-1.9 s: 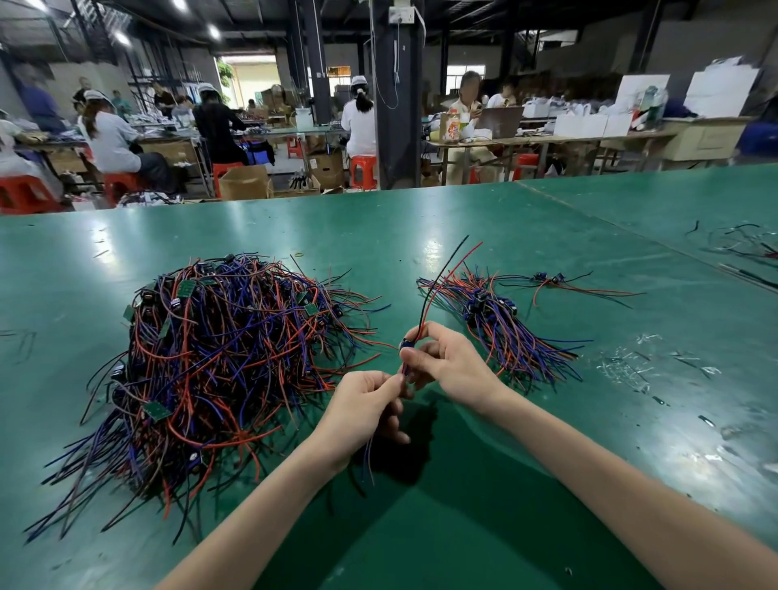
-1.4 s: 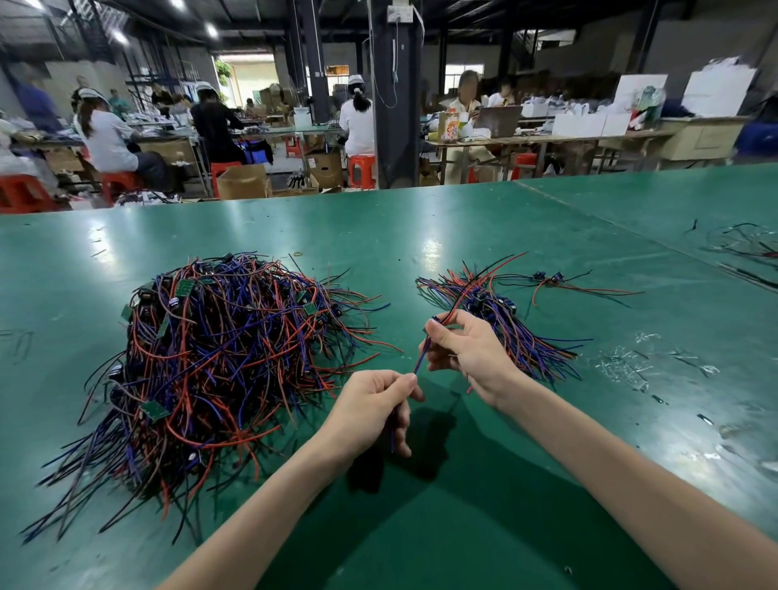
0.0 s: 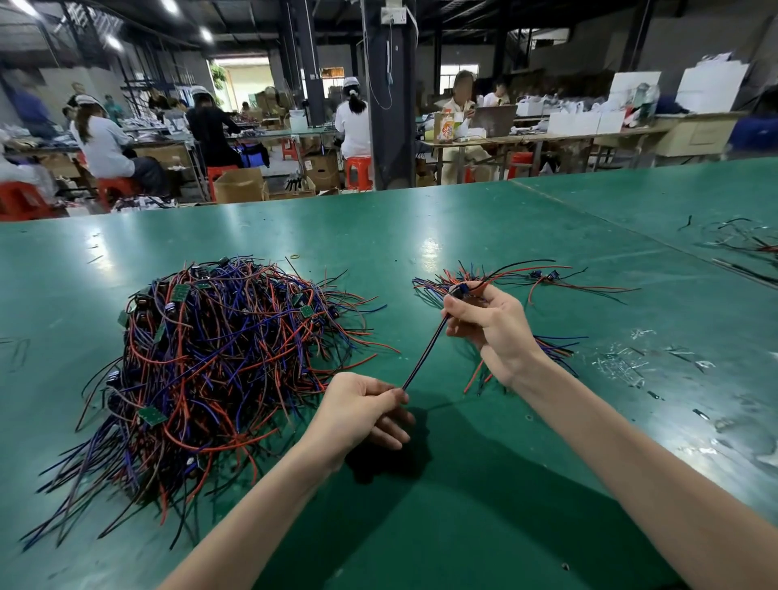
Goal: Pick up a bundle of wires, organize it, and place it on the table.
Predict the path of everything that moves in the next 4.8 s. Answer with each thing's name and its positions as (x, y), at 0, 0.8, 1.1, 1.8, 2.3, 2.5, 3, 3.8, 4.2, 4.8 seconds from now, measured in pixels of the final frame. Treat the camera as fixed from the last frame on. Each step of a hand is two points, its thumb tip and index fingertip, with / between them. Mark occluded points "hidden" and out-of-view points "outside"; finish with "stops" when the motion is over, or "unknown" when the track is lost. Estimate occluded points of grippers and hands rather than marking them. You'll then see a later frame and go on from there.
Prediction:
small circuit board with red, black and blue wires: (458, 292) (476, 292) (471, 300) (469, 291) (478, 296) (487, 288) (485, 291) hidden hidden hidden
left hand: (401, 394)/(409, 406) (409, 384)/(412, 397) (420, 389)/(424, 399) (400, 395)/(399, 416) (439, 404)/(434, 426) (431, 383)/(429, 417) (426, 377)/(435, 415) (426, 386)/(426, 415) (310, 307)/(309, 297) (292, 263)/(285, 252)
right hand: (442, 302)/(452, 292) (458, 301)/(470, 297) (452, 311)/(465, 307) (451, 305)/(464, 298) (462, 303)/(464, 297) (475, 293)/(481, 291) (491, 293)/(492, 288) (450, 300)/(471, 272) (431, 320)/(435, 300) (435, 318)/(437, 304)

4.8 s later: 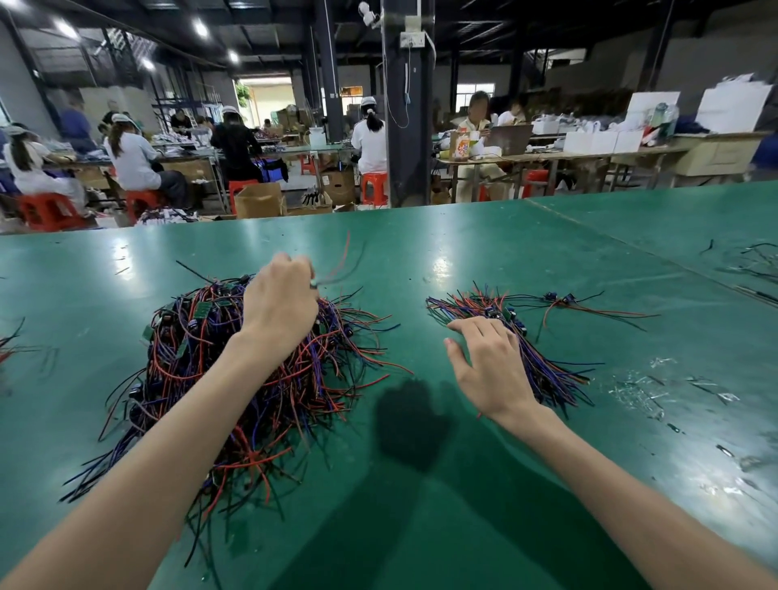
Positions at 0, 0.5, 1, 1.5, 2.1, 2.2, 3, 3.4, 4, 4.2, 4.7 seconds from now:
small circuit board with red, black and blue wires: (309, 283) (416, 355) (416, 385) (412, 403) (416, 418) (416, 418) (420, 418) (423, 418) (423, 416) (422, 414) (424, 420)
left hand: (311, 283)/(305, 272) (413, 345)/(434, 355) (422, 382)/(438, 387) (417, 396)/(434, 401) (429, 406)/(428, 417) (427, 407)/(429, 417) (428, 407)/(430, 419) (434, 406)/(435, 419) (433, 407)/(433, 420) (431, 403)/(430, 416) (433, 412)/(432, 427)
right hand: (449, 340)/(451, 326) (423, 344)/(408, 351) (406, 373)/(411, 381) (455, 322)/(459, 332) (457, 321)/(460, 330) (465, 314)/(464, 328) (479, 320)/(474, 333) (485, 318)/(495, 331) (473, 315)/(486, 336) (483, 302)/(484, 335) (473, 313)/(486, 336)

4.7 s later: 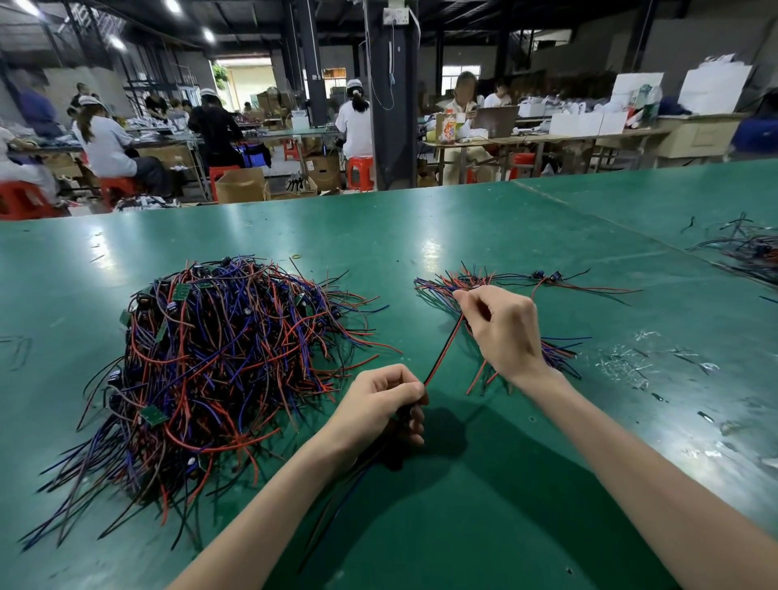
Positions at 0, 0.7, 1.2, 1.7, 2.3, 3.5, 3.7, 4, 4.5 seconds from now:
small circuit board with red, black and blue wires: (412, 399) (407, 396) (385, 385) (382, 362) (383, 359) (324, 315) (315, 314) (312, 315) (304, 312)
left hand: (422, 390)/(421, 404) (417, 387)/(418, 401) (398, 367)/(404, 377) (385, 340)/(392, 348) (378, 345)/(383, 335) (317, 316)/(325, 308) (306, 312)/(313, 306) (305, 311)/(310, 306) (299, 311)/(303, 304)
right hand: (461, 290)/(474, 313) (464, 284)/(458, 309) (459, 279)/(442, 307) (370, 375)/(366, 392) (376, 372)/(372, 378) (379, 390)/(380, 391) (376, 398)/(365, 394) (375, 405)/(357, 397) (376, 406)/(382, 412)

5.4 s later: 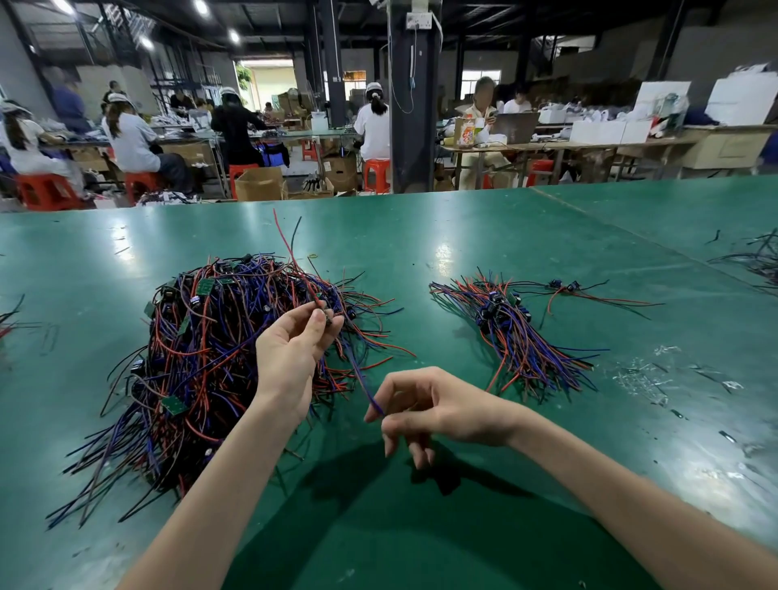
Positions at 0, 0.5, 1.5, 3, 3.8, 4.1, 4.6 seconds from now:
small circuit board with red, black and blue wires: (326, 314) (321, 310) (385, 304) hidden hidden hidden hidden
small circuit board with red, black and blue wires: hidden hidden hidden hidden (232, 387) (317, 391) (397, 339)
left hand: (320, 313)/(326, 306) (317, 312)/(319, 302) (366, 330)/(370, 310) (293, 339)/(287, 317) (352, 324)/(368, 298) (422, 371)/(457, 336) (386, 343)/(365, 312)
right hand: (380, 425)/(373, 416) (387, 416)/(380, 418) (424, 338)/(420, 343) (479, 343)/(479, 343) (412, 363)/(404, 365) (377, 398)/(356, 368) (439, 318)/(424, 317)

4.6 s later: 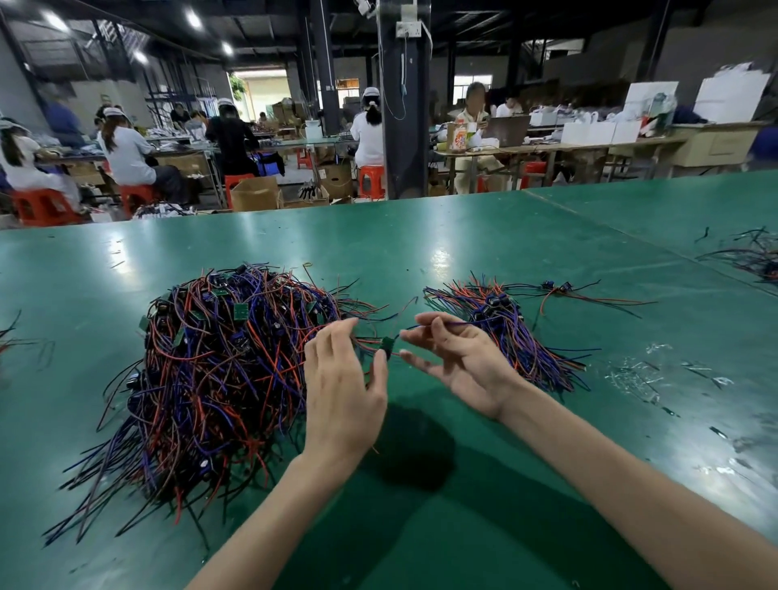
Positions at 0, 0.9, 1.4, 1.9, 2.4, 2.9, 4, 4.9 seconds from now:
small circuit board with red, black and blue wires: (389, 346) (401, 363) (421, 362) (408, 381) (408, 390) (399, 403) (411, 417) (406, 411)
left hand: (378, 349)/(357, 320) (409, 375)/(402, 370) (423, 396)/(424, 381) (411, 370)/(417, 377) (414, 380)/(420, 382) (417, 383)/(406, 394) (428, 405)/(435, 419) (420, 399)/(426, 414)
right hand: (430, 323)/(416, 323) (401, 349)/(399, 360) (418, 343)/(417, 347) (403, 364)/(402, 364) (423, 337)/(429, 343) (436, 319)/(440, 324) (455, 304)/(461, 317) (461, 303)/(459, 320)

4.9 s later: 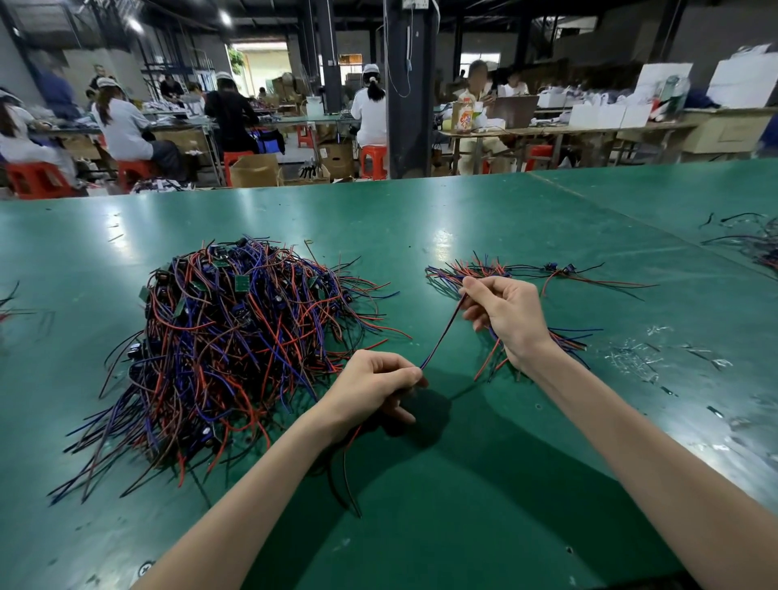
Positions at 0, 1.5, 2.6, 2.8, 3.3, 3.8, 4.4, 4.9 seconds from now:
small circuit board with red, black and blue wires: (406, 384) (407, 384) (391, 358) (391, 359) (417, 336) stops
left hand: (421, 373)/(426, 387) (428, 366)/(433, 380) (393, 344)/(407, 349) (401, 334)/(412, 346) (405, 350)/(414, 355) (408, 348)/(412, 355) (404, 341)/(413, 348) (411, 349)/(407, 354)
right hand: (464, 280)/(462, 296) (475, 269)/(470, 284) (389, 338)/(388, 351) (392, 342)/(390, 337) (418, 319)/(417, 318) (408, 336)/(405, 326) (414, 329)/(400, 323) (413, 327)/(401, 328)

